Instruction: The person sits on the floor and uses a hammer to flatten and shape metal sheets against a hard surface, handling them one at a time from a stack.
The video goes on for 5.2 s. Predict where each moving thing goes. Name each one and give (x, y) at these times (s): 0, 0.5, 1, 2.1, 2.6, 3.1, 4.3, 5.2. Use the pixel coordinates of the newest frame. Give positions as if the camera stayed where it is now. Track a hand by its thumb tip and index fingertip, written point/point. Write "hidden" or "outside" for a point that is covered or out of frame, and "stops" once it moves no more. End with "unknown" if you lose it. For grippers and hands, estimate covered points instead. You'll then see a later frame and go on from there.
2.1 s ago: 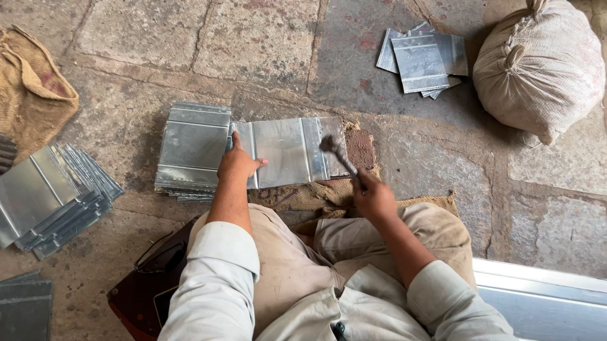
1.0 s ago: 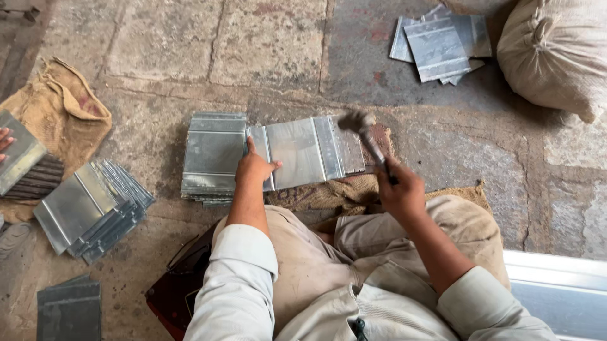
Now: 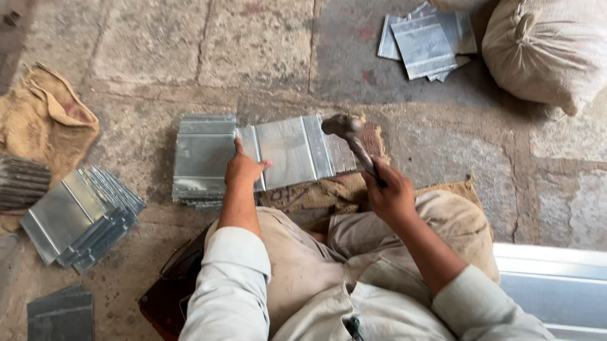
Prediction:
claw hammer: (356, 145) (361, 155) (354, 170) (371, 176) (373, 176) (505, 98) (344, 123) (448, 62)
ridged metal sheet: (285, 152) (286, 155) (285, 155) (299, 158) (304, 158) stops
left hand: (271, 166)/(232, 140) (271, 166)/(233, 140) (270, 165)/(232, 139) (255, 171)/(265, 160) (282, 174)/(247, 150) (293, 182)/(265, 143) (294, 184)/(262, 145) (296, 180)/(262, 141)
right hand: (367, 178)/(373, 163) (370, 186)/(376, 170) (366, 195)/(369, 180) (369, 184)/(365, 187) (371, 183)/(365, 185) (494, 147)/(478, 130) (363, 148)/(363, 143) (432, 102)/(418, 112)

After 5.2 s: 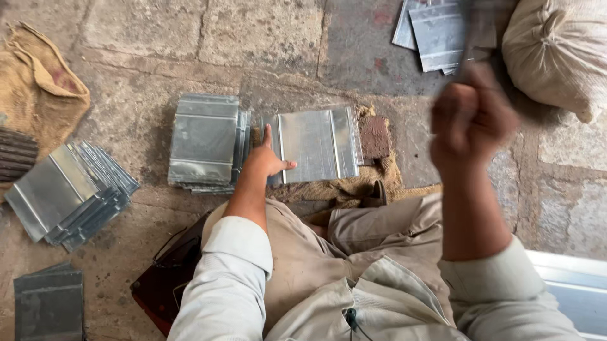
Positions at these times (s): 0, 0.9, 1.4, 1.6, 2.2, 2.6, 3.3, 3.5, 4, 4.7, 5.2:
claw hammer: (476, 52) (447, 131) (515, 51) (432, 136) (540, 98) (383, 86) (387, 78) (536, 80) (423, 68) (468, 57) (374, 133)
left hand: (295, 167)/(261, 124) (296, 167)/(261, 125) (296, 162)/(262, 121) (296, 161)/(263, 121) (296, 157)/(259, 122) (297, 154)/(254, 120) (296, 150)/(251, 133) (298, 148)/(252, 132) (295, 146)/(252, 133) (291, 143)/(251, 134) (289, 140)/(251, 134)
right hand: (454, 97)/(436, 105) (415, 163)/(410, 144) (477, 115)/(467, 94) (413, 156)/(407, 150) (458, 150)/(447, 133) (396, 132)/(402, 118) (400, 130)/(400, 130) (466, 151)/(458, 128) (425, 126)/(425, 125) (453, 132)/(444, 136) (387, 166)/(393, 156)

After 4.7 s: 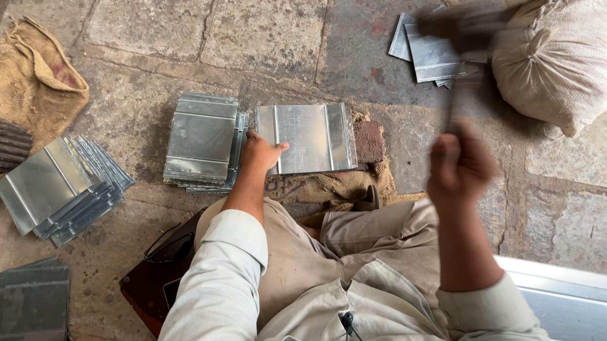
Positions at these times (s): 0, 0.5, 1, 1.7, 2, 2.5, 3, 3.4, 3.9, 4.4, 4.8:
claw hammer: (460, 71) (369, 140) (368, 162) (354, 167) (411, 99) (354, 159) (421, 183) (411, 112) (350, 160) (395, 154) (469, 110)
ridged metal sheet: (303, 138) (300, 138) (301, 138) (300, 137) (297, 134) (295, 132) (296, 132) (294, 129) (295, 130) (299, 146) (299, 148)
left hand: (287, 146)/(247, 135) (285, 144)/(248, 136) (284, 142)/(247, 135) (282, 140)/(243, 133) (279, 138)/(240, 133) (277, 135)/(238, 130) (278, 133)/(242, 130) (274, 131)/(236, 127) (275, 133)/(239, 127) (277, 145)/(243, 130) (277, 151)/(245, 133)
right hand: (445, 139)/(436, 143) (379, 172)/(386, 163) (370, 182)/(372, 182) (368, 185)/(373, 177) (422, 157)/(422, 148) (369, 190)/(376, 179) (390, 190)/(385, 174) (413, 170)/(412, 158) (364, 191)/(372, 183) (394, 182)/(392, 183) (435, 139)/(428, 138)

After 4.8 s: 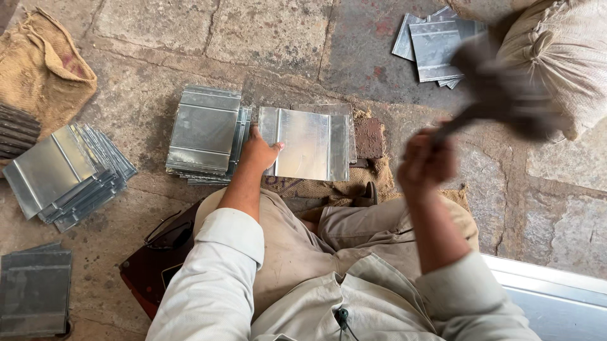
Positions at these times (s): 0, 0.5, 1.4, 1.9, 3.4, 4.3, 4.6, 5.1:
claw hammer: (474, 109) (379, 145) (376, 164) (389, 151) (346, 121) (442, 85) (512, 152) (546, 90)
left hand: (282, 146)/(251, 127) (277, 146)/(252, 134) (263, 148)/(254, 114) (279, 165)/(259, 126) (293, 165)/(264, 125) stops
right hand: (439, 138)/(431, 137) (379, 171)/(378, 171) (374, 178)/(372, 183) (387, 180)/(389, 181) (357, 149)/(357, 155) (437, 107)/(427, 120) (421, 149)/(412, 151) (516, 131)/(494, 110)

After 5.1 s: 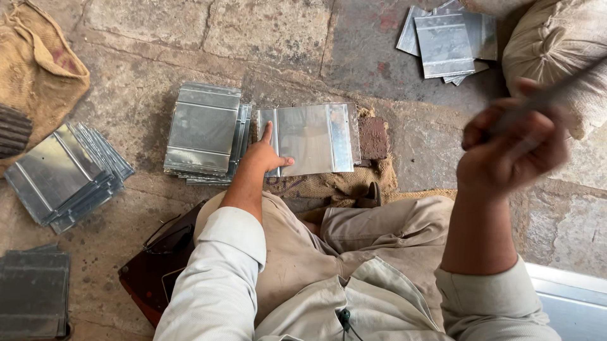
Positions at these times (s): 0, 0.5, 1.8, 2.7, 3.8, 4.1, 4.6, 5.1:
claw hammer: (560, 87) (403, 68) (368, 119) (585, 87) (359, 138) (580, 116) (393, 113) (351, 160)
left hand: (292, 165)/(263, 121) (292, 163)/(263, 119) (289, 162)/(261, 119) (292, 156)/(263, 119) (290, 153)/(262, 114) stops
right hand: (526, 131)/(504, 108) (413, 124)/(408, 127) (379, 161)/(382, 164) (528, 139)/(522, 122) (371, 176)/(374, 176) (510, 152)/(525, 131) (400, 168)/(405, 156) (373, 188)/(374, 179)

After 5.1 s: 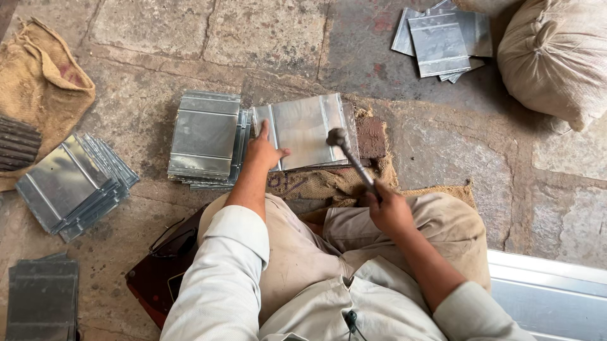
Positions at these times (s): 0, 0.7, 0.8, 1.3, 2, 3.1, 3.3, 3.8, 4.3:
claw hammer: (352, 159) (355, 153) (372, 124) (351, 162) (354, 162) (399, 96) (344, 119) (343, 116) (370, 94)
ridged metal sheet: (300, 132) (300, 131) (298, 129) (297, 129) (297, 132) (303, 138) (302, 142) stops
left hand: (291, 154)/(262, 119) (289, 150)/(262, 116) (287, 150)/(259, 116) (286, 149)/(258, 117) (285, 148)/(255, 115) (289, 158)/(270, 123) (287, 163)/(270, 127) (284, 167)/(269, 131) (281, 167)/(267, 131)
right hand: (373, 187)/(375, 177) (376, 193)/(382, 180) (392, 176)/(397, 162) (373, 198)/(376, 184) (374, 203)/(380, 188) (389, 134)/(383, 124) (353, 137)/(355, 136) (352, 127)/(355, 139) (375, 117)/(375, 129)

